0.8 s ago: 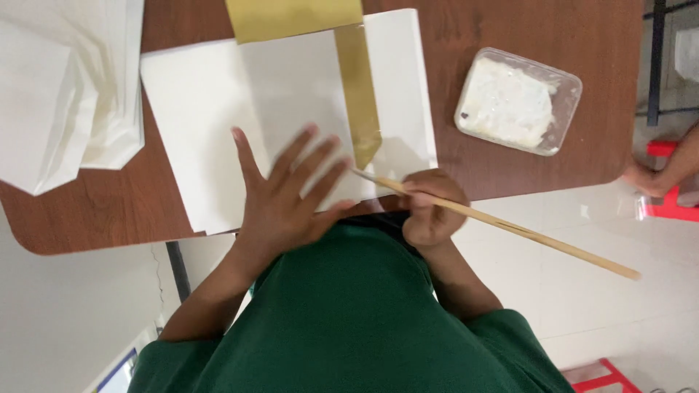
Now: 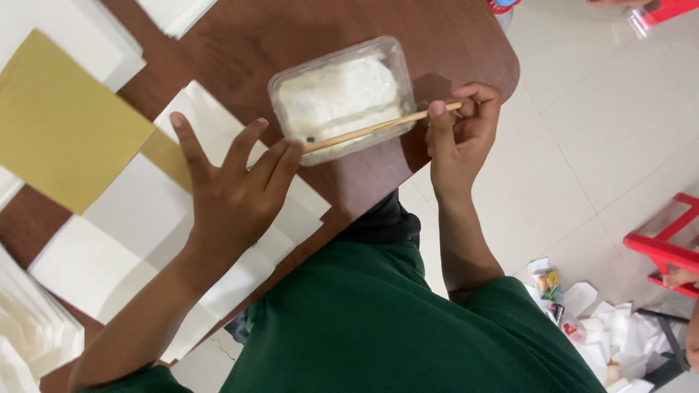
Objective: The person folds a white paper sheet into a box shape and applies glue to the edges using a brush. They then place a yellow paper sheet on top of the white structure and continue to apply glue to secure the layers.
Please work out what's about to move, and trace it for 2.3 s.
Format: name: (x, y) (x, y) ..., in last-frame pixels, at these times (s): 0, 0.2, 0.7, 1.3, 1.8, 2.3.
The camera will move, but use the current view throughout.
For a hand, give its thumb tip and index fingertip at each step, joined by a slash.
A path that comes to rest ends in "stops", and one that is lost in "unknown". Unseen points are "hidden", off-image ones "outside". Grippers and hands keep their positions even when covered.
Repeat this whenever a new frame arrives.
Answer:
wooden glue brush: (355, 134) (353, 116) (349, 108) (345, 101) stops
partly folded white paper sheet: (180, 229) (180, 229) (180, 229) (202, 221) (193, 234) (176, 237)
left hand: (286, 134)/(288, 150) (288, 108)/(296, 123) (309, 129)/(283, 107) (171, 217)/(128, 191) (174, 213)/(127, 191) (181, 232)/(125, 202)
right hand: (437, 101)/(453, 102) (438, 78)/(446, 86) (451, 82)/(460, 78) (297, 217)/(304, 196) (223, 213)/(239, 196) (175, 196)/(194, 195)

